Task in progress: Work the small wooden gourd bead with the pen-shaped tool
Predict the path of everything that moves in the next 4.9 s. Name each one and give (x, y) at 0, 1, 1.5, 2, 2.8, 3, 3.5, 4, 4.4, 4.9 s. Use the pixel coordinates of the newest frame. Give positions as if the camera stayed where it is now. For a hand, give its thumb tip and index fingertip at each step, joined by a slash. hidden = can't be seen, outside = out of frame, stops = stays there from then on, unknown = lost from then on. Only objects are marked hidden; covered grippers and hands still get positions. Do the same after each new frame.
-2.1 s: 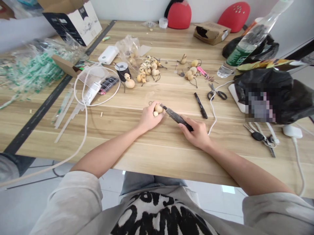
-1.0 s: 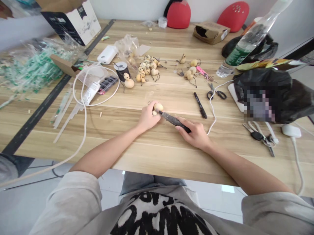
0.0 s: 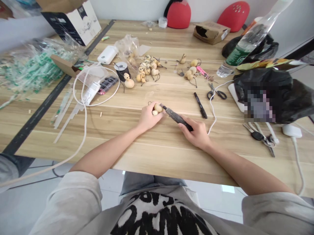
left hand: (164, 112)/(163, 108) (162, 113)/(163, 104) (163, 112)/(162, 101) (162, 111)/(159, 101) (163, 111)/(161, 105) (164, 112)/(163, 105) (161, 113)/(161, 109) stops

